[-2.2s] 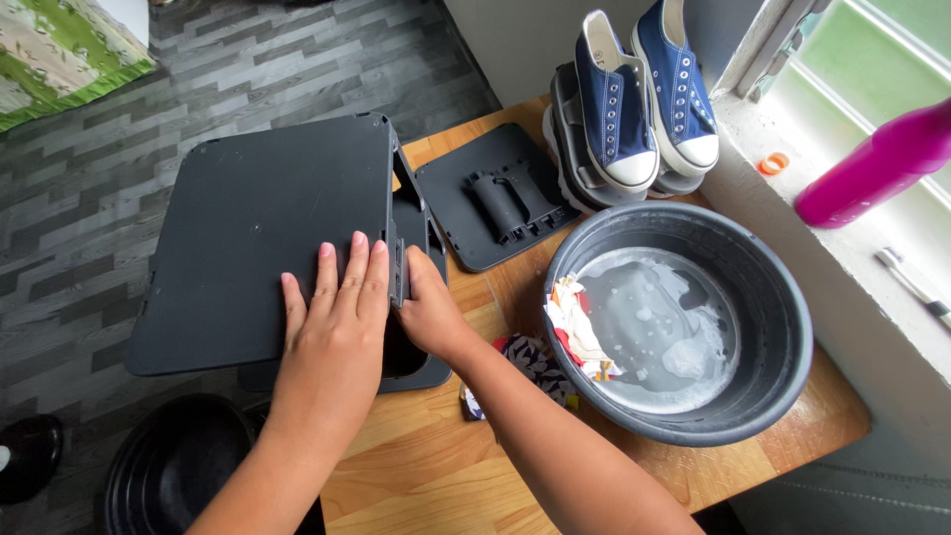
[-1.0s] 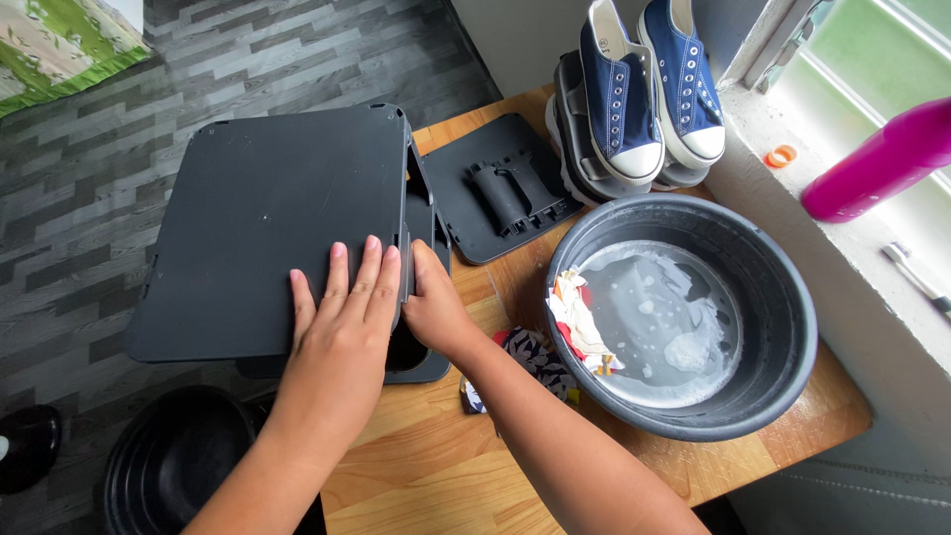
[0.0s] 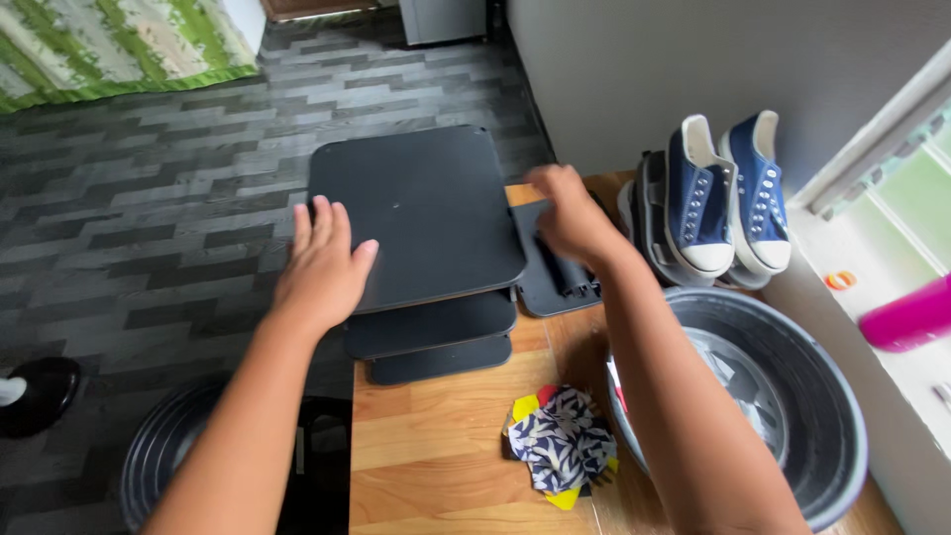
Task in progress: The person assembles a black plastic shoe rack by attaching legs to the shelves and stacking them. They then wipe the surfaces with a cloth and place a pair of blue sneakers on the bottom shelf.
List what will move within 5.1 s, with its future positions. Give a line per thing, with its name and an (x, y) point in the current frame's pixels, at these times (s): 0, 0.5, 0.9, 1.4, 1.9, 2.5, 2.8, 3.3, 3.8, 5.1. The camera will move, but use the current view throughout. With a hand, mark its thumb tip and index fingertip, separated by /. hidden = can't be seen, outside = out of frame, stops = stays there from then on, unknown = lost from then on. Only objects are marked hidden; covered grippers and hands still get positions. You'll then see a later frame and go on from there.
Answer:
left hand: (372, 237)/(335, 198) (371, 226)/(330, 188) (346, 201)/(311, 170) (409, 201)/(373, 164) (385, 169)/(350, 140) (391, 211)/(389, 179) (368, 246)/(351, 203) (328, 238)/(301, 201) (356, 251)/(299, 215) (390, 276)/(411, 252)
right hand: (548, 213)/(523, 172) (439, 212)/(464, 151) (442, 203)/(470, 152) (448, 182)/(470, 141) (496, 178)/(495, 161) (470, 189)/(465, 156) (427, 232)/(450, 179) (432, 222)/(432, 177) (445, 240)/(441, 214) (542, 268)/(538, 261)

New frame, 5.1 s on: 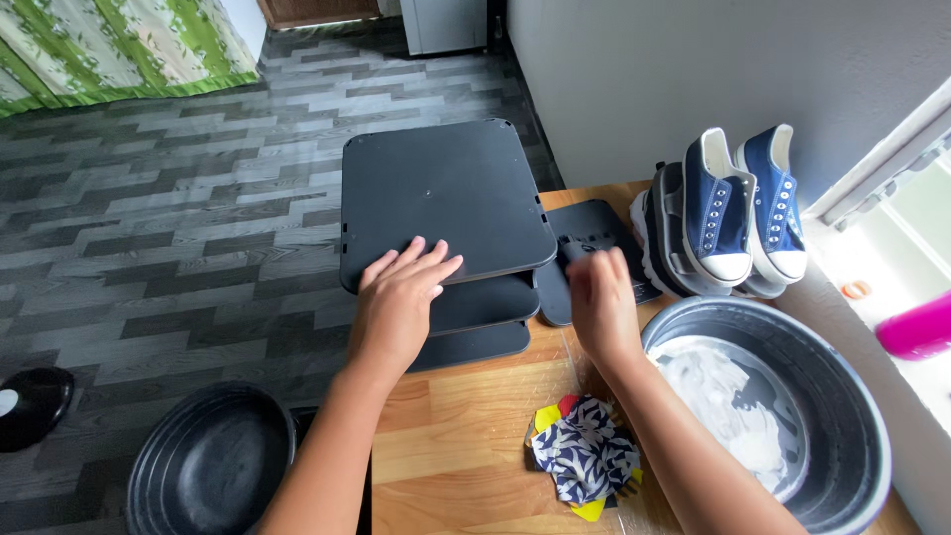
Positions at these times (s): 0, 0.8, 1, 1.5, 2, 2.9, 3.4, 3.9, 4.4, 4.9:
blue and white patterned cloth: (584, 453) (448, 439) (363, 483) (553, 348) (583, 384) stops
curved black corner leg: (572, 253) (572, 253) (572, 253) (572, 253) (572, 253) (588, 233) (695, 152) (878, 166) (561, 225) (509, 230)
curved black corner leg: hidden hidden hidden hidden hidden hidden (643, 226) (613, 248) (599, 253) (535, 256)
left hand: (437, 284)/(458, 260) (436, 290)/(446, 275) (436, 290)/(447, 275) (437, 289)/(450, 274) (441, 288)/(453, 277) (443, 285)/(456, 274) (449, 294)/(460, 280) (483, 296)/(479, 271) (500, 248)/(483, 252) (473, 254)/(461, 233)
right hand: (580, 278)/(577, 271) (462, 395)/(445, 419) (371, 479)/(362, 467) (562, 368)/(555, 338) (576, 296)/(603, 272) (584, 284)/(599, 269) (654, 248)/(614, 226) (643, 277)/(586, 250) (629, 284)/(569, 248) (559, 279)/(544, 245)

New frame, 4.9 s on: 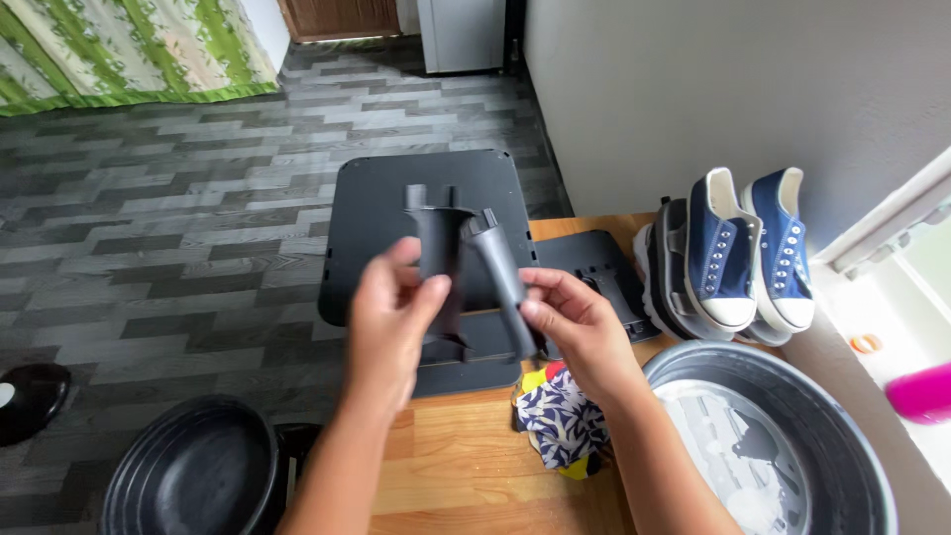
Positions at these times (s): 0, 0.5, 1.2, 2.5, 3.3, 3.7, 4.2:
curved black corner leg: (440, 270) (451, 272) (430, 327) (526, 327) (458, 319) (360, 319) (499, 272)
curved black corner leg: (502, 285) (484, 275) (465, 338) (546, 325) (492, 317) (392, 319) (517, 269)
flat black pronged leg: (612, 297) (612, 297) (612, 297) (531, 262) (486, 240) (528, 216) (624, 235)
flat black pronged leg: hidden hidden (586, 296) (586, 266) (533, 256) (582, 227) (675, 253)
left hand: (437, 281)/(428, 258) (460, 271)/(469, 258) (441, 324)/(456, 290) (547, 340)/(522, 315) (490, 339)/(463, 304) (395, 311)/(379, 285) (516, 262)/(499, 225)
right hand: (524, 311)/(514, 274) (496, 276)/(502, 263) (591, 307)/(599, 285) (588, 303)/(580, 284) (504, 288)/(503, 269) (533, 228)/(548, 219) (631, 245)/(641, 222)

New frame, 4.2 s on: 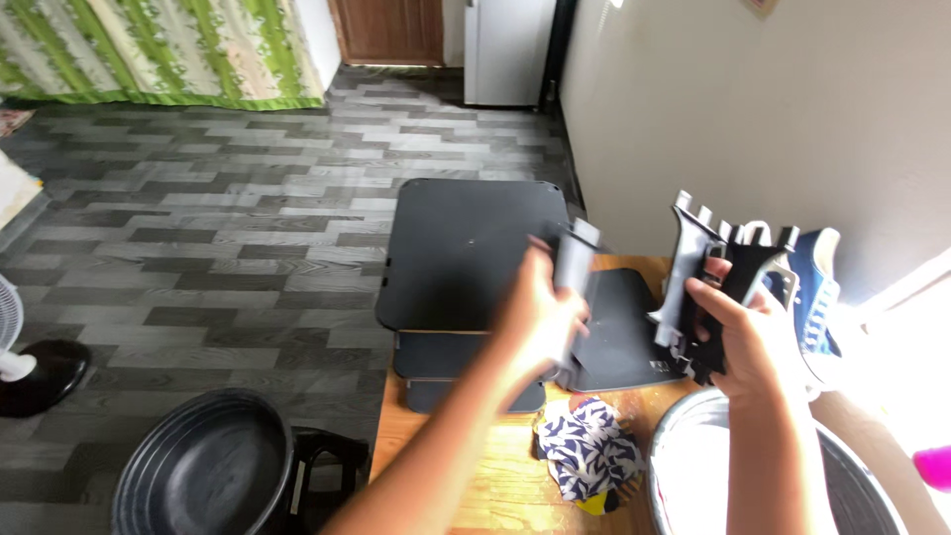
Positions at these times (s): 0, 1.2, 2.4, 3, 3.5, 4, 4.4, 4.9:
curved black corner leg: (562, 294) (594, 354) (586, 376) stops
curved black corner leg: (575, 294) (612, 353) stops
flat black pronged leg: (684, 275) (669, 275) (362, 203) (354, 209) (379, 220) stops
flat black pronged leg: (736, 297) (720, 278) (576, 264) (574, 273) (577, 271) (616, 306) (631, 296) (552, 242)
left hand: (579, 287)/(563, 251) (641, 373)/(643, 375) (380, 249)/(365, 265) (383, 248)/(371, 264) (386, 260)/(374, 274) (394, 265)/(382, 279) (476, 292)/(447, 271) (554, 290)/(520, 271)
right hand: (692, 284)/(703, 264) (685, 287)/(691, 278) (564, 290)/(558, 282) (563, 299)/(550, 284) (568, 299)/(552, 285) (648, 247)/(564, 261) (690, 250)/(607, 232) (659, 226)/(629, 229)

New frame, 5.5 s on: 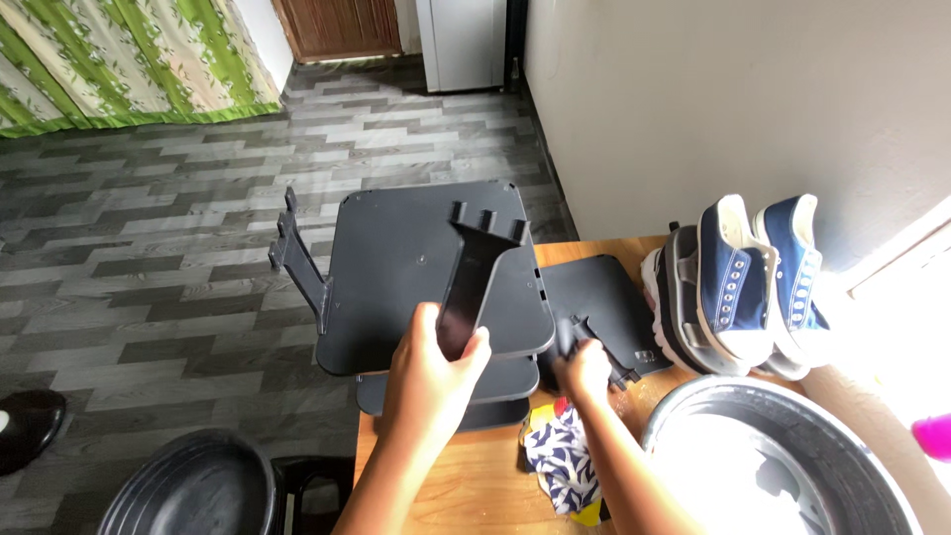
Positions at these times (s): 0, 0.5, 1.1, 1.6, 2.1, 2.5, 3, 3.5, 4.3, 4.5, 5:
curved black corner leg: (566, 345) (681, 315) (506, 312) (446, 336) (471, 354) (446, 358) (427, 353) (439, 363) (448, 365) (448, 365) (430, 357)
curved black corner leg: (606, 354) (606, 354) (606, 354) (588, 343) (608, 233) (486, 239) (366, 167) (338, 156) (326, 159) (329, 163) (330, 168)
flat black pronged leg: (471, 282) (488, 269) (464, 286) (406, 319) (434, 340) (412, 340) (390, 364) (403, 383) (408, 388) (409, 388) (399, 375)
left hand: (484, 331)/(448, 322) (510, 325)/(489, 334) (485, 340)/(465, 340) (423, 374)/(403, 386) (440, 389)/(413, 389) (420, 388)/(386, 380) (396, 394)/(369, 372) (401, 403)/(382, 363) (408, 402)/(385, 373) stops
right hand: (555, 361)/(578, 346) (706, 333)/(649, 268) (607, 266)/(593, 254) (601, 358)/(608, 339) (593, 254)/(603, 232) (481, 245)/(469, 248) (380, 165)/(382, 166) (350, 154)/(351, 148) (344, 165)/(355, 161) (344, 169)/(350, 164) (351, 185)/(355, 173)

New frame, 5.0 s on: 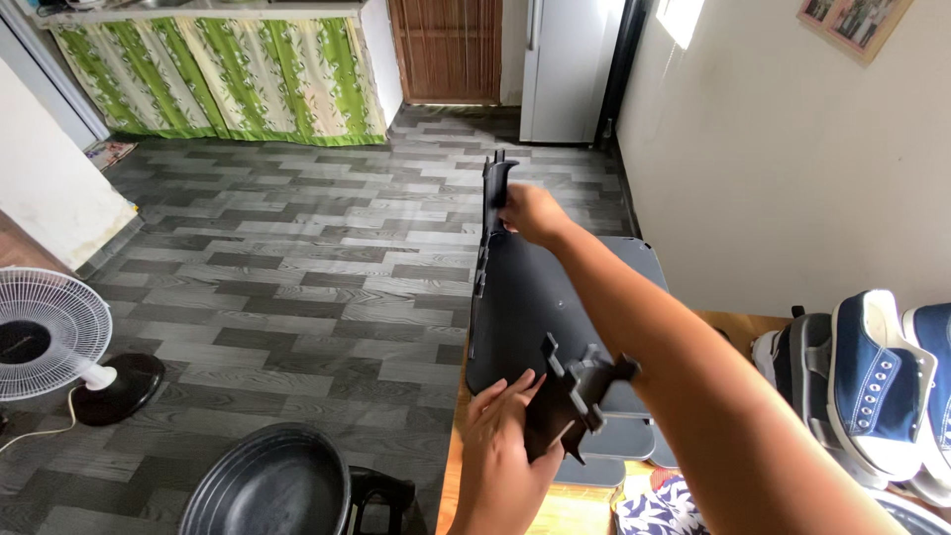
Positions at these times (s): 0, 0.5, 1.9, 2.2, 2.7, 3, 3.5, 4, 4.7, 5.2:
curved black corner leg: (588, 394) (599, 384) (720, 182) (689, 179) (682, 181) (667, 182) (684, 170) (676, 189) (682, 202) (682, 202)
flat black pronged leg: (553, 404) (537, 348) (573, 315) (581, 316) (584, 318) (586, 319) (598, 326) (595, 327) (595, 324) (713, 339)
left hand: (553, 436)/(542, 403) (556, 398)/(536, 393) (597, 355)/(566, 352) (593, 352)/(560, 351) (591, 354)/(559, 351) (593, 354)/(561, 349) (595, 361)/(565, 347) (593, 360)/(565, 350) (597, 358)/(565, 350) (735, 424)/(669, 344)
right hand: (501, 213)/(504, 203) (637, 331)/(612, 324) (702, 206)/(693, 163) (685, 193)/(677, 161) (673, 195)/(662, 163) (660, 194)/(647, 164) (677, 189)/(673, 154) (665, 207)/(658, 169) (686, 248)/(692, 226) (773, 349)/(736, 328)

